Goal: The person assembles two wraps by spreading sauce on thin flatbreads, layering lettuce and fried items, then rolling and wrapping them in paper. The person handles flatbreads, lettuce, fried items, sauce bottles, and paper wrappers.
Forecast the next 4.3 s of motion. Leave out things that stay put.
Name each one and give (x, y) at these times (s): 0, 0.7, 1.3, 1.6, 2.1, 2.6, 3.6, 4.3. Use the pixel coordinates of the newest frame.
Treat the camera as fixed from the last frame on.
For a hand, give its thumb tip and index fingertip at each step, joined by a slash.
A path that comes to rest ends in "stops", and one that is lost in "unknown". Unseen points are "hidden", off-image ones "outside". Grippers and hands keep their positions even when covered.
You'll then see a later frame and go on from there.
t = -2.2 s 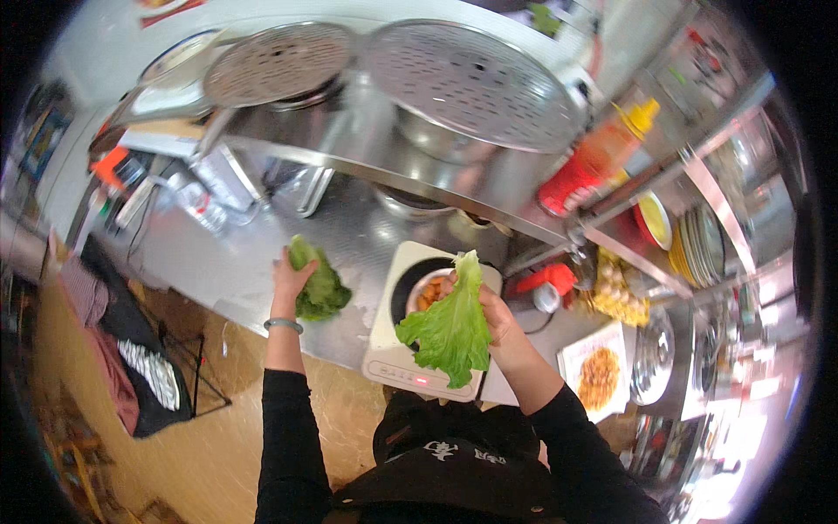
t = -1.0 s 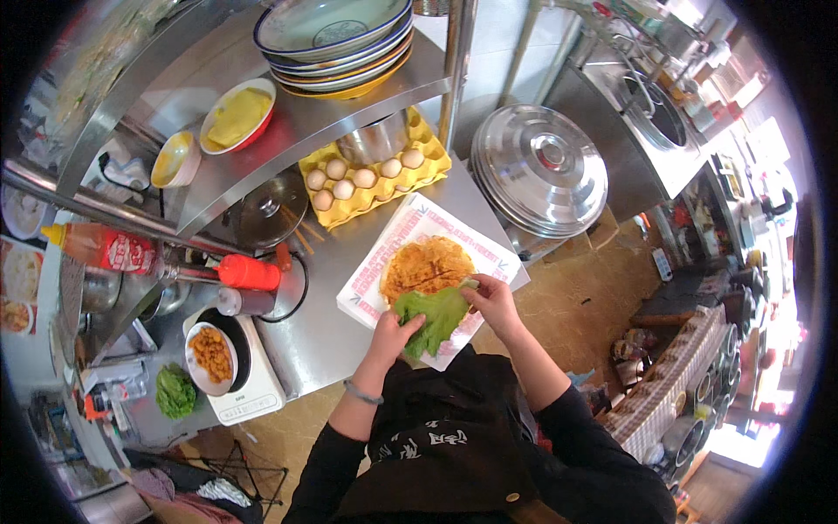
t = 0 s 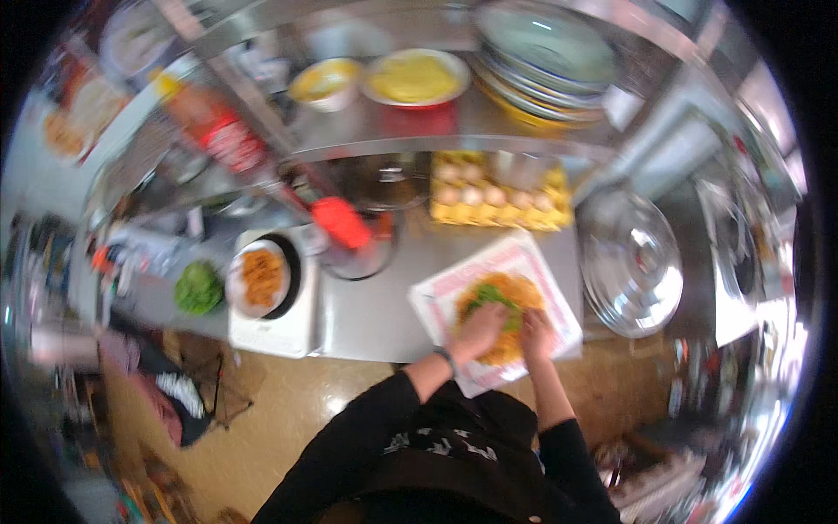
green lettuce leaf: (490, 303) (495, 310) (495, 309) (495, 309) (495, 309) (495, 309) (495, 309) (495, 322)
handful of fried chicken pieces: (261, 284) (261, 284) (261, 284) (272, 285) (278, 284) (274, 286) (490, 319) (503, 312)
left hand: (500, 324)/(504, 317) (477, 336)/(485, 323) (279, 324)/(271, 314) (281, 301)/(249, 276) (290, 306)/(269, 270) (276, 303)/(264, 275) (475, 328)/(483, 301) (483, 330)/(502, 305)
right hand: (525, 316)/(526, 312) (520, 309)/(521, 312) (385, 287)/(379, 275) (284, 274)/(278, 261) (292, 288)/(282, 267) (281, 296)/(276, 270) (480, 332)/(490, 308) (506, 331)/(514, 315)

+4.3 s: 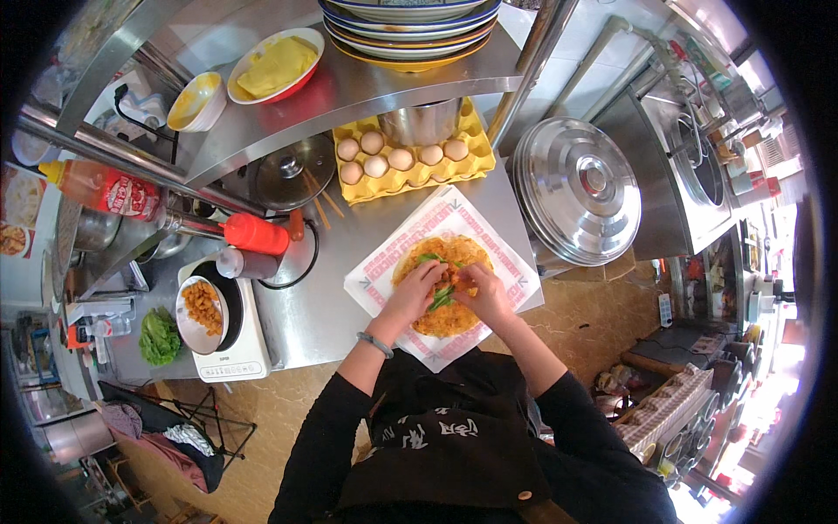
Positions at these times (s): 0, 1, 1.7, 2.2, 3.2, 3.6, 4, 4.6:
green lettuce leaf: (440, 291) (447, 291) (451, 289) (447, 291) (447, 291) (444, 266) (436, 258) hidden
sauced round flatbread: (444, 284) (444, 284) (444, 284) (444, 284) (449, 284) (445, 267) (438, 262) (447, 256)
left hand: (432, 301)/(443, 271) (436, 298)/(442, 275) (443, 308)/(442, 268) (428, 299)/(429, 286) (427, 276)/(436, 272) (433, 267)/(437, 257) (441, 299)/(444, 283) (438, 278)/(437, 267)
right hand: (456, 297)/(460, 278) (465, 296)/(463, 283) (468, 313)/(468, 303) (458, 318)/(456, 305) (454, 339)/(457, 335) (453, 288)/(455, 286) (454, 279)/(452, 269) (461, 280)/(458, 267)

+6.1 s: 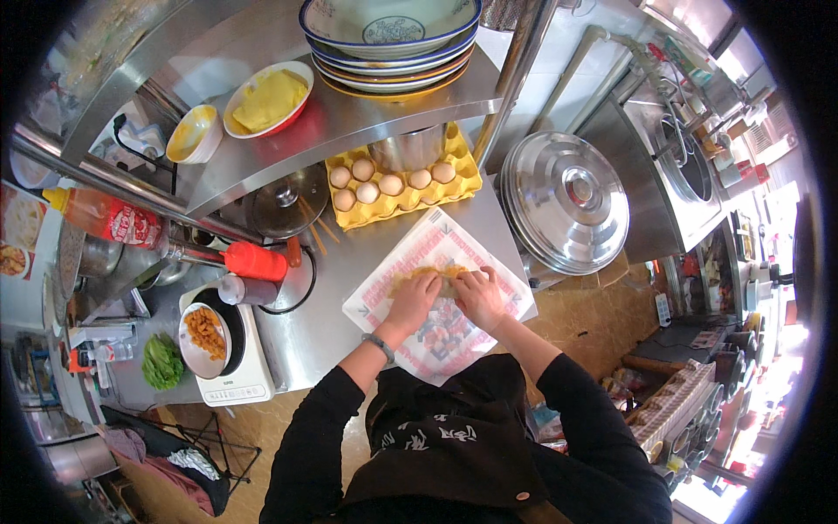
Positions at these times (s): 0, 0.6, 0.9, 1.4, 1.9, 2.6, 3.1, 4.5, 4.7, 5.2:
sauced round flatbread: (441, 278) (435, 279) (432, 283) (436, 282) (433, 283) (454, 285) (458, 283) (454, 289) (461, 292) hidden
left hand: (431, 297)/(438, 280) (425, 293)/(427, 273) (430, 310)/(413, 289) (423, 301)/(404, 279) (416, 296)/(404, 274) (439, 299)/(443, 277) stops
right hand: (460, 301)/(453, 283) (444, 293)/(437, 279) (446, 294)/(437, 280) (444, 294)/(435, 281) (445, 294)/(436, 281) (461, 260)/(458, 249) (443, 244)/(432, 226) (456, 311)/(451, 306) (455, 321)/(448, 313) (451, 301)/(450, 284)

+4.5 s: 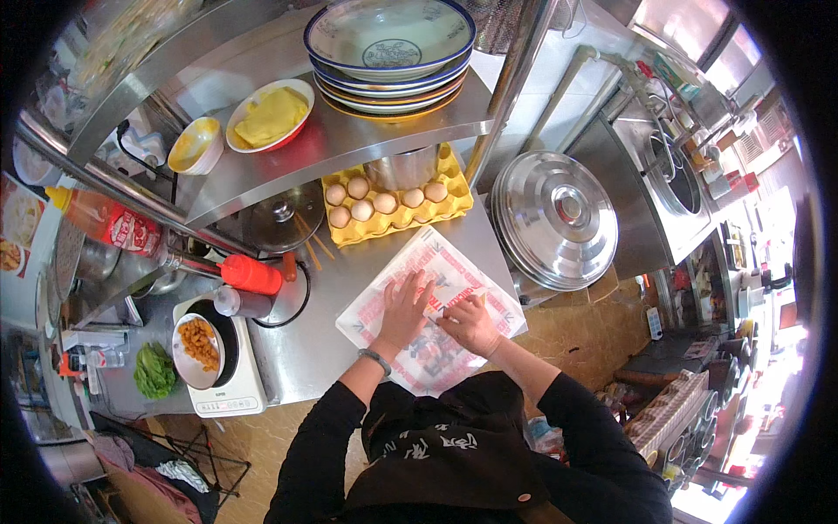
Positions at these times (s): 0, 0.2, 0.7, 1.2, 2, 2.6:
right hand: (448, 327)/(442, 321) (446, 337)/(439, 329) (443, 317)/(442, 300) (445, 312)/(443, 293) (438, 318)/(440, 291) (443, 309)/(444, 295)

